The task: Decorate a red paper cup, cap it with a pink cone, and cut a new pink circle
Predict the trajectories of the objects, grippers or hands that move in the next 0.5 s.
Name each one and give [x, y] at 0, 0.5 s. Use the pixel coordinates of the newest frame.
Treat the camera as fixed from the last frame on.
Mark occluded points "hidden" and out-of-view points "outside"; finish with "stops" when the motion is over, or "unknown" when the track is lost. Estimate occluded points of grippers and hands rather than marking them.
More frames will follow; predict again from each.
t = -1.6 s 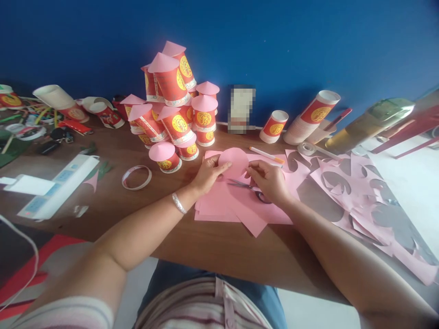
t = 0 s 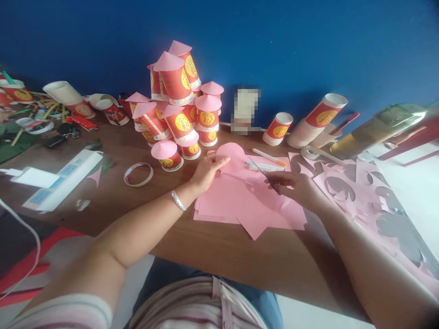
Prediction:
dark-handled scissors: [268, 178] [272, 188]

